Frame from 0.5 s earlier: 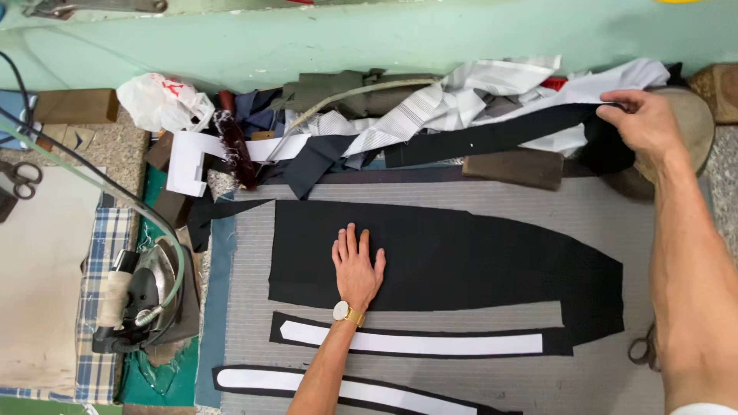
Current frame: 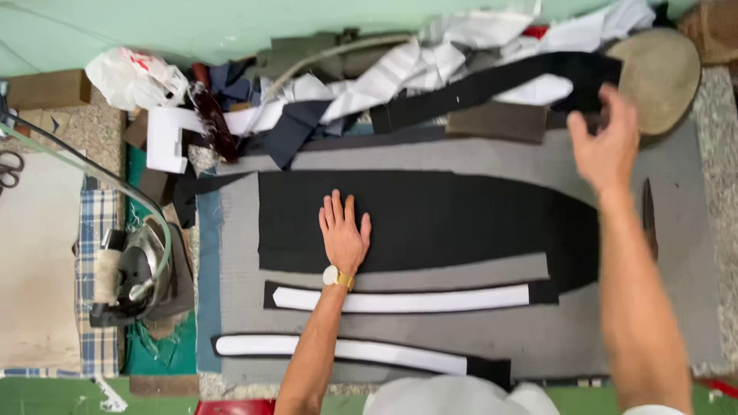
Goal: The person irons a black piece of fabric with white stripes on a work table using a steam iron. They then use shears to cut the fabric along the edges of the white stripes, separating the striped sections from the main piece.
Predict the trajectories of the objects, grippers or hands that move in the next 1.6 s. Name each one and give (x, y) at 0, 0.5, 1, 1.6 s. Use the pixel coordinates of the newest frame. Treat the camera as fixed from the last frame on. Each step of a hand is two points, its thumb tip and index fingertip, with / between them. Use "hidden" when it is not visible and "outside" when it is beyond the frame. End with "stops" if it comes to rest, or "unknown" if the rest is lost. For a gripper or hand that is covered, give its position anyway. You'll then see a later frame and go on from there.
large metal shears: (649, 225) (649, 225) (649, 225) (697, 228)
left hand: (367, 213)/(351, 194) (469, 318)/(463, 290) (481, 331)/(470, 297) (547, 258)/(539, 222)
right hand: (579, 115)/(605, 87) (582, 261)/(602, 248) (585, 260)/(593, 241) (650, 239)/(671, 223)

